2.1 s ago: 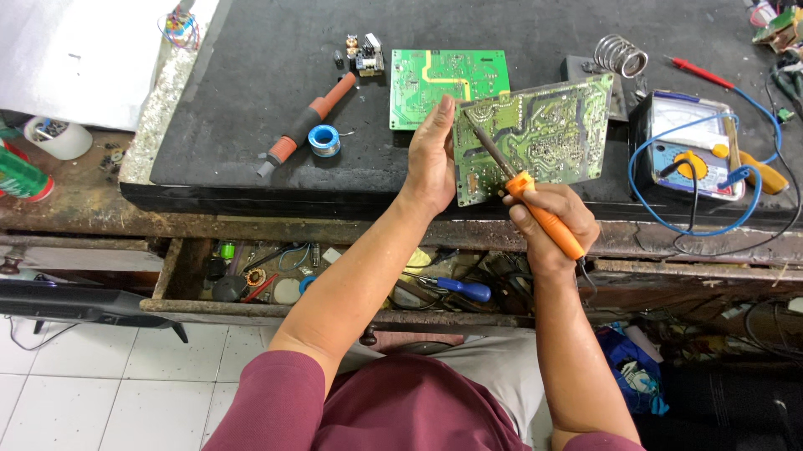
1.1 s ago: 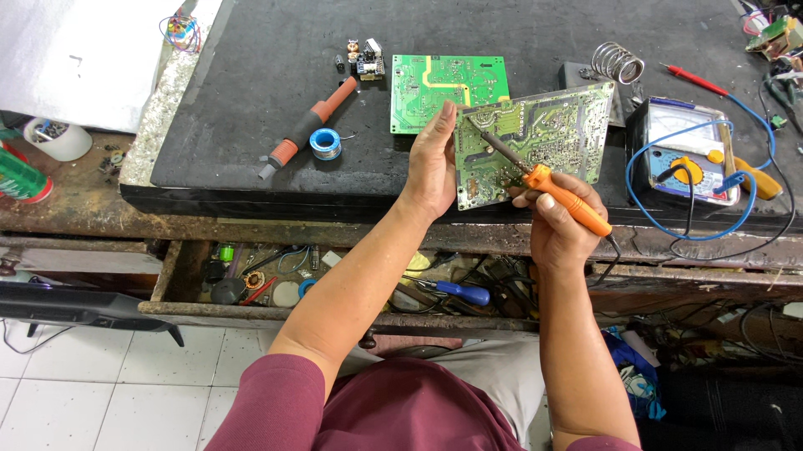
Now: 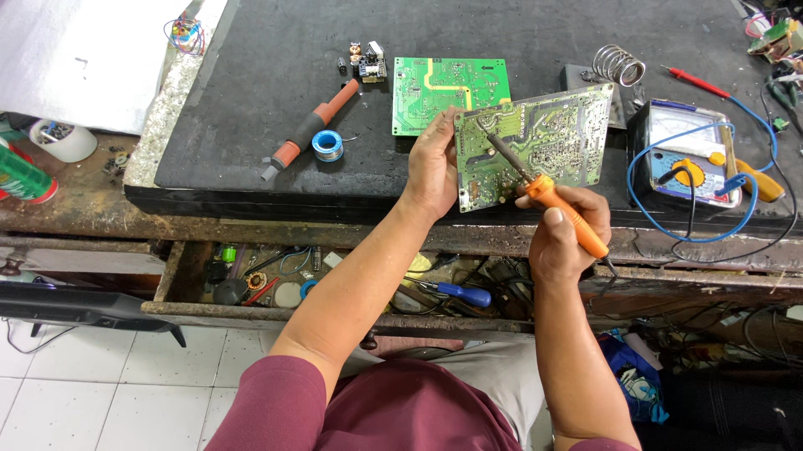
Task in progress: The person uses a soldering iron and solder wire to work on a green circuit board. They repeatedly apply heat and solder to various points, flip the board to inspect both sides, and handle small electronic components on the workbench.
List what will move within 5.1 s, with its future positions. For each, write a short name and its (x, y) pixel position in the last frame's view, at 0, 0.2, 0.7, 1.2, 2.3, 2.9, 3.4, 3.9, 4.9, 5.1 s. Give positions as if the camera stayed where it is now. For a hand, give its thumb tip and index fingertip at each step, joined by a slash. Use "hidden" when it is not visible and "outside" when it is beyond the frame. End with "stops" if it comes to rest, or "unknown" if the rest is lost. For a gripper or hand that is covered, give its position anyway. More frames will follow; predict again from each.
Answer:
orange soldering iron: (546, 194) (534, 196) (525, 207) (527, 201) (525, 200) (530, 200) (542, 194) (491, 212) (539, 203) (530, 201)
green and brown circuit board: (532, 145) (532, 146) (534, 146) (531, 152) (533, 154) (532, 152) (525, 152) (503, 157) (496, 163) (496, 163)
blue solder wire spool: (327, 147) (327, 147) (327, 147) (327, 147) (327, 147) (327, 147) (327, 147) (327, 147) (383, 172) (397, 178)
left hand: (447, 111)/(465, 112) (451, 113)/(465, 114) (443, 113)/(460, 112) (445, 116)/(463, 113) (446, 120)/(462, 120) (457, 114)/(463, 117) (457, 116)/(457, 127) (424, 174)/(431, 171) (384, 166)/(387, 175) (405, 176)/(407, 173)
right hand: (550, 210)/(562, 191) (532, 215)/(550, 200) (510, 223)/(527, 211) (522, 223)/(537, 206) (518, 225)/(535, 208) (527, 222)/(541, 206) (546, 229)/(552, 200) (472, 240)/(483, 212) (543, 209)/(552, 198) (535, 204)/(542, 195)

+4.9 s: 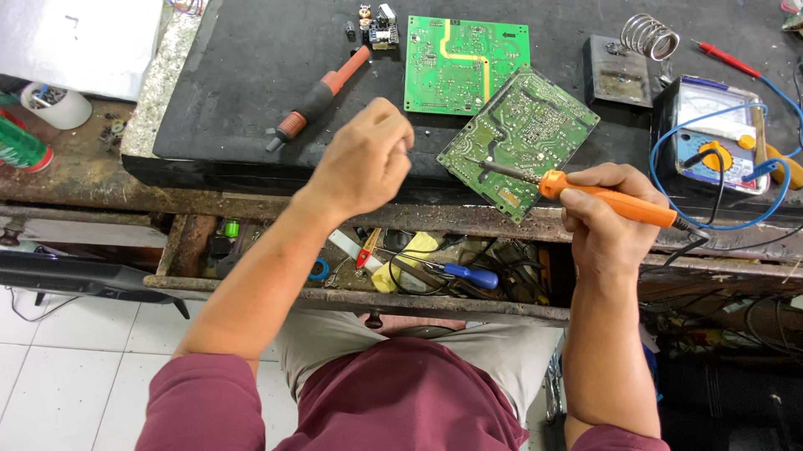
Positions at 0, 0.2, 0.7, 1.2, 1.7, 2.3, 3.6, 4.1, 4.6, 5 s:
orange soldering iron: (562, 187) (552, 184) (555, 157) (516, 181) (562, 183) (541, 183) (533, 190) stops
blue solder wire spool: (397, 149) (412, 156) (433, 201) (454, 246) hidden hidden hidden (363, 130) stops
left hand: (398, 143)/(401, 153) (420, 154)/(422, 151) (443, 158)/(451, 153) (470, 237)/(493, 228) (434, 152)/(432, 153) (434, 153)/(436, 155) (389, 113)/(386, 119) (431, 171)/(441, 116) (434, 160)/(455, 124) (439, 162)/(462, 137)
right hand: (566, 193)/(576, 182) (558, 188)/(565, 178) (542, 187)/(559, 154) (494, 204)/(515, 186) (571, 189)/(576, 176) (542, 185)/(550, 178) (532, 200)/(541, 187) stops

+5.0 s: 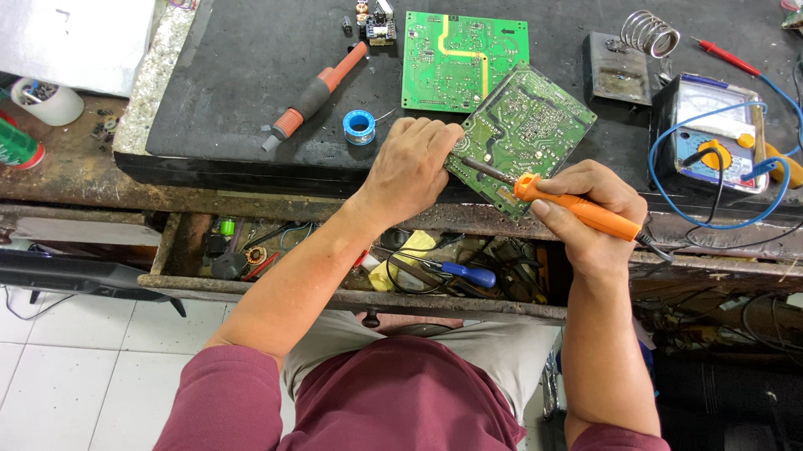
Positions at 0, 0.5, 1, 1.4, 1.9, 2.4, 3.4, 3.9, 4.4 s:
orange soldering iron: (534, 189) (532, 187) (533, 188) (590, 198) (632, 216) (560, 198) (735, 158) (632, 151) (622, 155)
green and brown circuit board: (518, 139) (518, 141) (518, 141) (518, 141) (518, 141) (518, 141) (561, 144) (492, 142) (487, 146)
small black capacitor: hidden (424, 141) (418, 135) (379, 72) (372, 57) (366, 44) stops
left hand: (437, 159)/(460, 133) (423, 146)/(433, 131) (427, 138)/(425, 131) (383, 81)/(382, 70) (349, 34)/(340, 37) (428, 163)/(433, 143) (477, 150)/(471, 136) (443, 118)/(437, 138) (430, 109)/(433, 115)
right hand: (530, 199)/(543, 186) (527, 196)/(542, 185) (528, 199)/(543, 186) (595, 214)/(606, 201) (641, 229)/(649, 218) (508, 223)/(537, 198) (702, 184)/(735, 165) (566, 182)/(628, 154) (564, 184)/(618, 154)

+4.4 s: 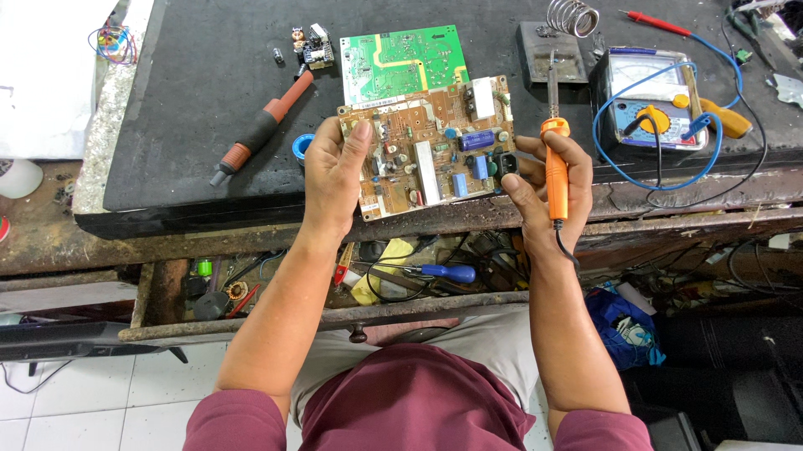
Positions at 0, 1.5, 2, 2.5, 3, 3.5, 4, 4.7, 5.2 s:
orange soldering iron: (555, 135) (539, 177) (536, 180) (536, 180) (536, 179) (535, 180) (538, 180) (543, 202) (560, 203)
green and brown circuit board: (429, 148) (442, 158) (443, 157) (442, 157) (445, 156) (444, 158) (444, 158) (455, 169) (458, 171)
left hand: (363, 123)/(371, 127) (466, 182)/(474, 175) (462, 181)/(470, 182) (480, 194)/(476, 182) (471, 199)/(481, 171) (377, 181)/(377, 147) (388, 181)/(382, 154) (388, 170)/(378, 149) (385, 165)/(376, 140)
right hand: (508, 172)/(551, 135) (491, 200)/(521, 186) (490, 203)/(517, 189) (493, 204)/(517, 189) (492, 206)/(518, 186) (490, 208)/(521, 188) (491, 207)/(524, 189) (483, 224)/(527, 207) (492, 232)/(550, 209)

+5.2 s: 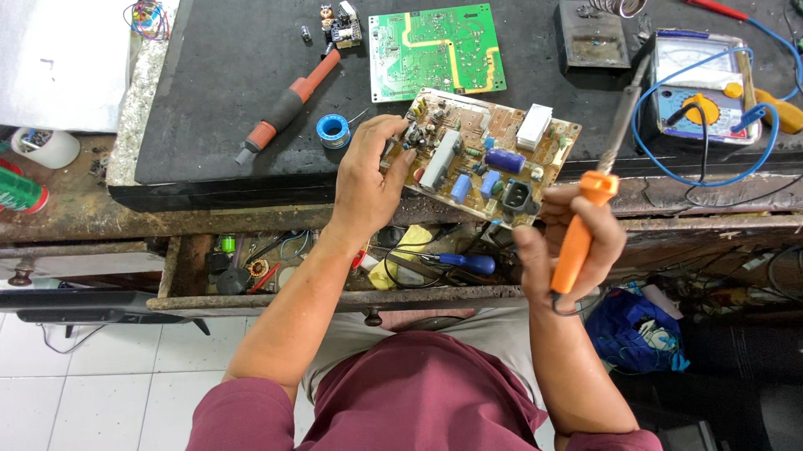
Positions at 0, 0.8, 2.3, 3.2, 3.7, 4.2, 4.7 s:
orange soldering iron: (596, 194) (614, 157) (589, 134) (560, 120) (580, 156) (560, 123) (561, 68)
green and brown circuit board: (487, 157) (490, 147) (454, 142) (431, 102) (431, 102) (431, 102) (429, 74)
red and black desoldering pump: (287, 106) (287, 106) (287, 106) (298, 95) (271, 84) (350, 142) (335, 96)
left hand: (411, 149)/(404, 122) (411, 155)/(399, 127) (364, 154)/(374, 152) (322, 98)/(302, 83) (277, 104)/(263, 82) (372, 160)/(350, 113) (367, 93)/(346, 93)
right hand: (520, 222)/(584, 200) (564, 179)/(621, 164) (551, 170)/(584, 147) (530, 156)/(549, 126) (586, 165)/(596, 152) (535, 149)/(554, 122) (532, 113)/(552, 73)

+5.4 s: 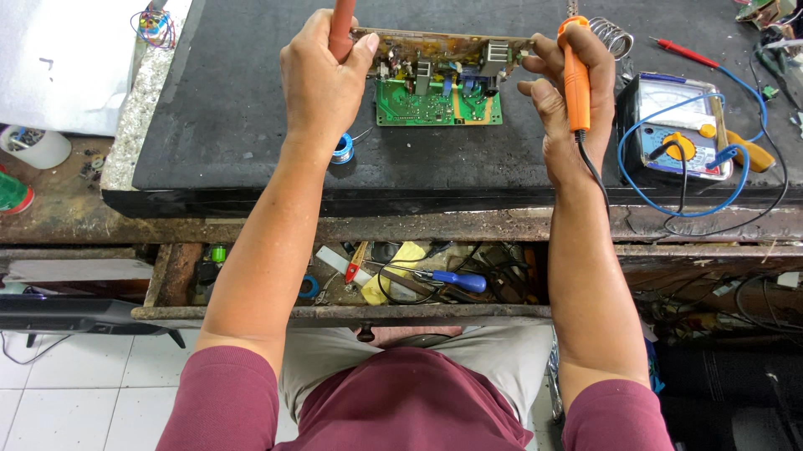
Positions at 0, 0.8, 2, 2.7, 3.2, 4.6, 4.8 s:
orange soldering iron: (573, 38) (570, 19) (568, 46) (609, 34) (566, 118) (544, 165) (541, 164)
green and brown circuit board: (439, 58) (440, 48) (432, 61) (458, 74) (447, 124) (438, 139) (438, 139)
red and black desoldering pump: (340, 38) (345, 40) (334, 59) (338, 41) (355, 149) (358, 178) (358, 178)
left hand: (374, 36)/(353, 36) (374, 47)/(360, 3) (368, 66)/(342, 17) (381, 37)/(371, 29) (375, 151)/(363, 145) (387, 188)/(362, 151) (387, 189)/(363, 153)
right hand: (539, 84)/(571, 34) (543, 86)/(568, 10) (535, 109)/(562, 47) (562, 97)/(605, 24) (530, 151)/(561, 119) (544, 176)/(557, 160) (542, 178)/(556, 160)

